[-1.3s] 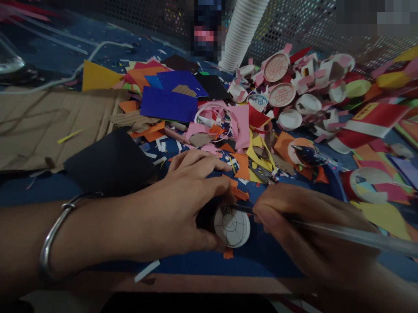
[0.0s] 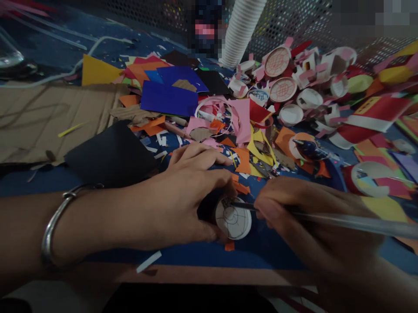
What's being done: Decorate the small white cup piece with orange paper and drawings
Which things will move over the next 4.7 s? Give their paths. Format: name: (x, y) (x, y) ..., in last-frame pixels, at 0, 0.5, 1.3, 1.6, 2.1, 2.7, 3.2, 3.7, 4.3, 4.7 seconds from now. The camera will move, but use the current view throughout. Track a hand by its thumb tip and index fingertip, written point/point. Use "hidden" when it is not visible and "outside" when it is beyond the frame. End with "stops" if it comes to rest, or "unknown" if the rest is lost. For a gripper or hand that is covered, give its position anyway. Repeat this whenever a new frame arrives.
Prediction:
right hand: (263, 202)/(260, 212) (265, 201)/(262, 211) (269, 200)/(269, 212) (269, 207)/(271, 227) (270, 205)/(271, 230) (266, 209)/(276, 236) (263, 208)/(268, 232) (263, 209)/(270, 235) (263, 206)/(268, 229) (265, 208)/(273, 233)

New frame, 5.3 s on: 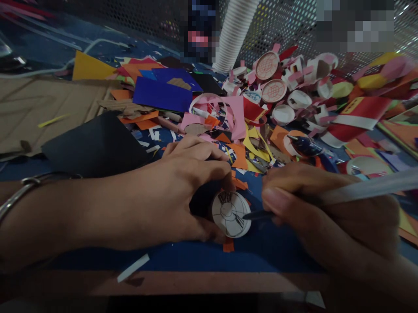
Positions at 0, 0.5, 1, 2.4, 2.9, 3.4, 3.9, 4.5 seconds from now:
right hand: (265, 196)/(280, 225) (261, 193)/(273, 220) (262, 193)/(277, 221) (261, 196)/(267, 220) (254, 192)/(261, 214) (260, 190)/(272, 219) (266, 195)/(272, 219) (263, 196)/(270, 220)

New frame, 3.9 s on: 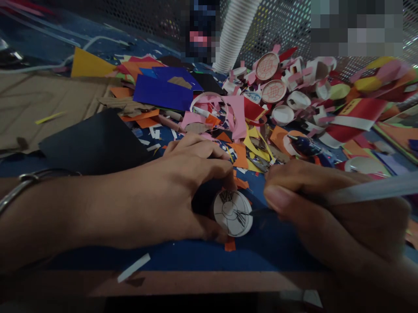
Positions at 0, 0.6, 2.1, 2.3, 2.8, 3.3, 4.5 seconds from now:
clear pen with black tip: (337, 197) (335, 199) (325, 191) (327, 191) (328, 194) (321, 180) (326, 185)
right hand: (269, 193)/(275, 217) (265, 194)/(273, 218) (256, 188)/(273, 220) (255, 189)/(268, 216) (256, 190)/(277, 223) (253, 190)/(275, 222) (261, 186)/(277, 218)

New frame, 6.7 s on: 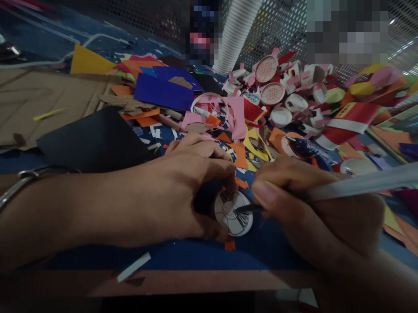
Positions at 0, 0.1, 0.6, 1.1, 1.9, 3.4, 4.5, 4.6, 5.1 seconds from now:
clear pen with black tip: (327, 191) (328, 192) (331, 194) (330, 194) (327, 195) (316, 206) (317, 213) (316, 213) (319, 209)
left hand: (230, 241)/(231, 198) (228, 241)/(231, 197) (229, 236)/(232, 199) (227, 233)/(232, 199) (225, 228)/(231, 201) (225, 235)/(231, 202) (231, 234)/(229, 203) (230, 232)/(229, 202) (228, 234)/(229, 202)
right hand: (256, 188)/(271, 221) (255, 188)/(270, 220) (258, 193)/(271, 224) (257, 195)/(273, 228) (258, 189)/(266, 215) (251, 201)/(254, 223) (245, 199)/(245, 229) (243, 201)/(242, 224) (250, 198)/(250, 224)

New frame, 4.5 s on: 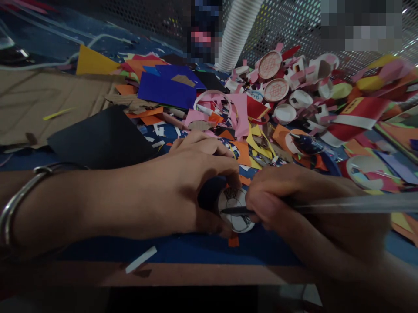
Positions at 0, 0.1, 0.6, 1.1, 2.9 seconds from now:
clear pen with black tip: (321, 206) (320, 206) (323, 203) (325, 205) (321, 179)
right hand: (249, 194)/(249, 223) (247, 196)/(246, 219) (254, 193)/(254, 219) (251, 195)/(256, 223) (252, 185)/(265, 215)

